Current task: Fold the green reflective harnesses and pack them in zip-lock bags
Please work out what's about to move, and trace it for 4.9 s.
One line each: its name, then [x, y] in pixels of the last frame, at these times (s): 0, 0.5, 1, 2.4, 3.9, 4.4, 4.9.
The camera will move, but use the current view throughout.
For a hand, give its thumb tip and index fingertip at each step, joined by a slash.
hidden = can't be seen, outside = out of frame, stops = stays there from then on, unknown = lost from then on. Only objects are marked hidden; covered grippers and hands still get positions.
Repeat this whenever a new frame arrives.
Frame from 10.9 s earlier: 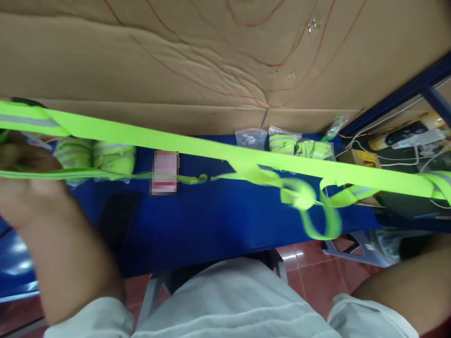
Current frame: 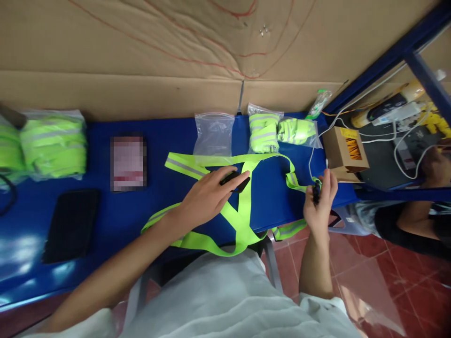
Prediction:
green reflective harness with black buckle: [240, 205] [241, 207] [234, 206] [229, 207] [235, 203] [236, 205] [235, 207]
left hand: [228, 188]/[248, 175] [234, 197]/[239, 166] [229, 194]/[230, 161] [228, 197]/[238, 186] [231, 216]/[231, 220] [231, 207]/[224, 182] [230, 205]/[225, 178]
right hand: [309, 191]/[323, 171] [265, 189]/[260, 160] [252, 190]/[253, 157] [257, 193]/[257, 171] [272, 207]/[261, 203] [247, 197]/[244, 195] [246, 206]/[244, 206]

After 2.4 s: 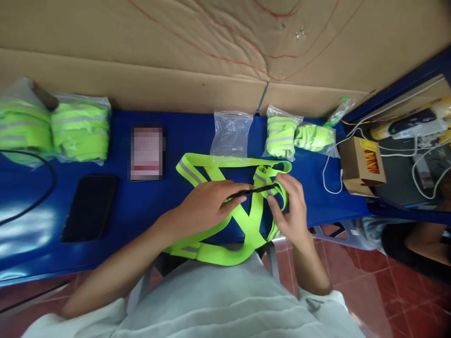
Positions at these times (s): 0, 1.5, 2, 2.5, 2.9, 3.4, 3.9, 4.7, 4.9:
green reflective harness with black buckle: [243, 208] [251, 205] [251, 207] [249, 208] [247, 206] [244, 212] [239, 234] [241, 208] [241, 206]
left hand: [243, 198]/[253, 188] [245, 218]/[245, 221] [246, 208]/[242, 183] [244, 206]/[243, 179] [241, 214]/[245, 183] [234, 222]/[242, 214] [231, 265]/[233, 262] [184, 197]/[189, 186] [175, 176]/[171, 173]
right hand: [272, 197]/[277, 176] [290, 214]/[276, 208] [263, 201]/[259, 197] [261, 209]/[258, 209] [253, 212]/[252, 216] [250, 230]/[250, 228] [252, 277]/[245, 257] [272, 201]/[269, 177] [281, 196]/[275, 176]

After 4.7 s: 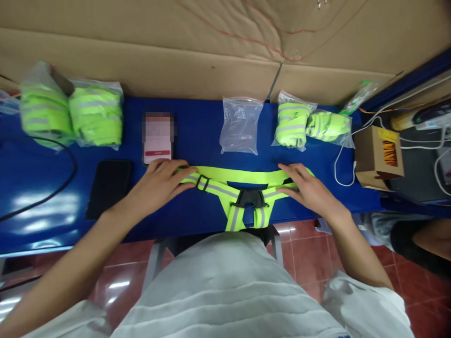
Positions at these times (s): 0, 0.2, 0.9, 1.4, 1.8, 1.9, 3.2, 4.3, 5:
green reflective harness with black buckle: [248, 195] [249, 193] [249, 159] [252, 165] [251, 165] [251, 166] [238, 166] stops
left hand: [193, 183]/[198, 172] [185, 160]/[181, 158] [193, 111]/[184, 108] [246, 170]/[254, 151] [244, 168]/[252, 149] [244, 168]/[252, 149] [235, 163]/[236, 140] stops
right hand: [280, 189]/[278, 166] [290, 185]/[284, 164] [302, 131]/[295, 125] [271, 164]/[264, 161] [280, 233]/[275, 232] [269, 232]/[269, 227] [272, 259]/[277, 257] [275, 239]/[259, 244] [272, 246]/[267, 243]

